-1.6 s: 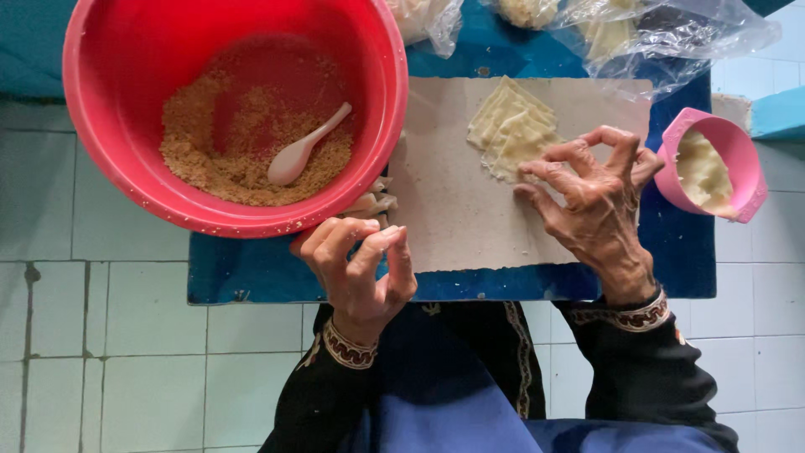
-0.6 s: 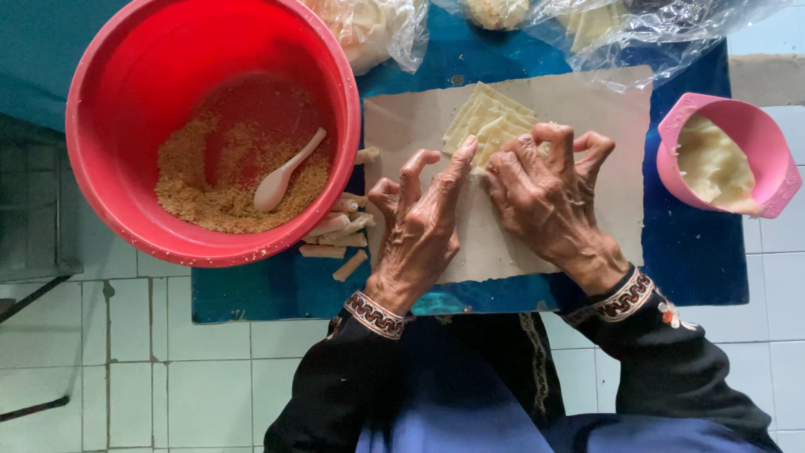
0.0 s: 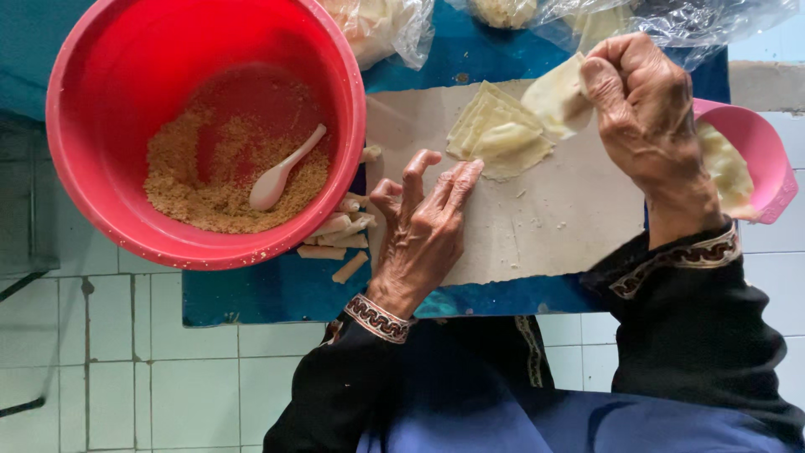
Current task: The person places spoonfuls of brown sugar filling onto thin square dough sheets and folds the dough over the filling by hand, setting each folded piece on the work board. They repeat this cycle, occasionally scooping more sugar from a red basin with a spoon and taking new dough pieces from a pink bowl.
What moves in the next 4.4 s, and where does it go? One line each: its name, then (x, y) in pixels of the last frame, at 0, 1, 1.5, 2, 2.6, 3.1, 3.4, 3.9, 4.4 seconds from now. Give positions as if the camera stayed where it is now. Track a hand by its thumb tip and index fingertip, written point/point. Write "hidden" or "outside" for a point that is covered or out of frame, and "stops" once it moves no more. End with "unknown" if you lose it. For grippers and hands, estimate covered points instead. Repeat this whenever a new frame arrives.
white plastic spoon: (284, 170) (284, 170) (284, 170) (285, 159) (270, 122) (278, 141) (421, 158) (468, 229) (469, 236)
thin pale dough sheet: (557, 97) (437, 243) (438, 244) (418, 252) stops
left hand: (443, 208)/(474, 163) (414, 275)/(414, 264) (412, 263)/(407, 244) (415, 254)/(405, 252) (408, 264)/(402, 249) (405, 257)/(389, 233) (406, 261)/(385, 232) (405, 264)/(392, 245) (406, 265)/(395, 245)
right hand: (588, 60)/(592, 72) (476, 265)/(465, 241) (479, 254)/(487, 240) (326, 136)/(322, 127) (281, 116)/(278, 104) (270, 128)/(271, 127) (456, 149)/(441, 146) (498, 228)/(484, 221) (507, 239)/(485, 226)

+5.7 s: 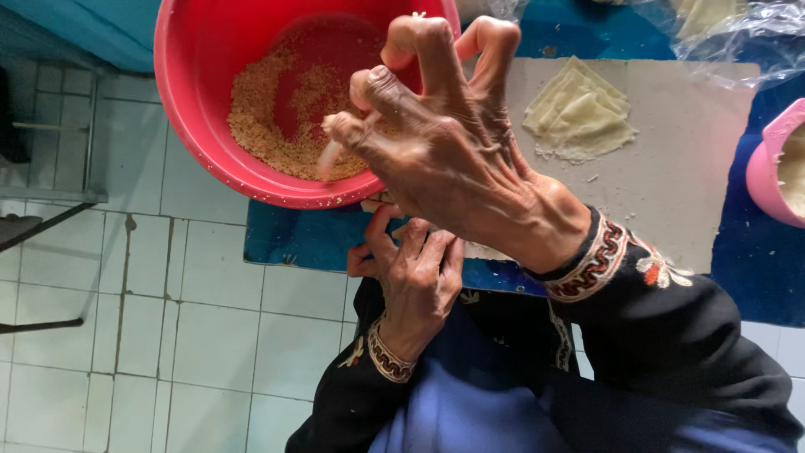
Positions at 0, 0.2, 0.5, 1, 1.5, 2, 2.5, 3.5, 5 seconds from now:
white plastic spoon: (332, 151) (363, 106) stops
thin pale dough sheet: (483, 252) (483, 252) (502, 219) (500, 217) (493, 214) (494, 215) (494, 210) (493, 200) (490, 195)
left hand: (459, 241)/(452, 235) (463, 233)/(461, 223) (477, 235)/(476, 226) (481, 238)/(488, 226) (482, 240)/(488, 232) (478, 247)/(490, 236) (484, 243)/(481, 225) (479, 228)/(487, 208) (479, 214)/(482, 186)
right hand: (360, 141)/(347, 113) (481, 166)/(469, 146) (543, 232)/(549, 217) (522, 241)/(525, 228) (523, 245)/(517, 219) (520, 241)/(509, 226) (510, 236)/(506, 221) (496, 232)/(500, 211) (503, 204)/(503, 192)

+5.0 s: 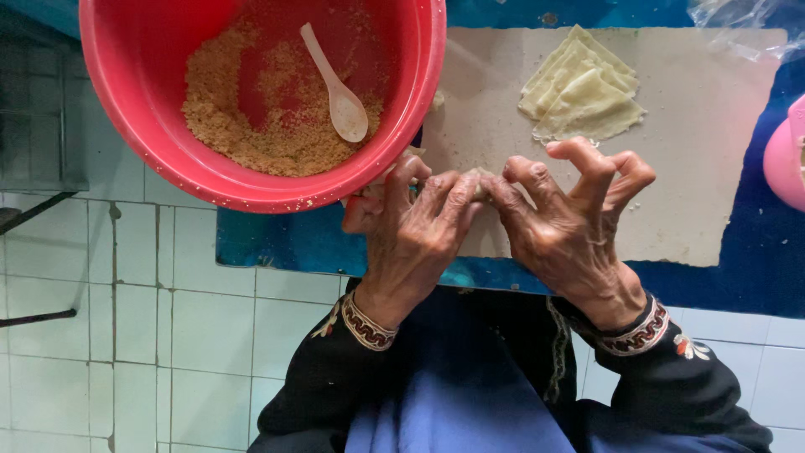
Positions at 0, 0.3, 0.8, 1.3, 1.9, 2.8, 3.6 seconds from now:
thin pale dough sheet: (481, 184) (477, 178) (471, 153) (457, 129) (437, 97) stops
thin pale dough sheet: (587, 97) (587, 97) (587, 97) (587, 97) (583, 89) (621, 73) (497, 206)
left hand: (469, 204)/(471, 174) (449, 211)/(470, 169) (355, 209)/(305, 195) (363, 207)/(309, 200) (452, 210)/(470, 206) (532, 170)/(547, 114) (452, 226)/(469, 217)
right hand: (495, 192)/(494, 180) (517, 195)/(493, 176) (477, 157)/(483, 113) (444, 162)/(451, 122) (565, 138)/(587, 128) (637, 70)/(642, 67) (524, 237)/(528, 211)

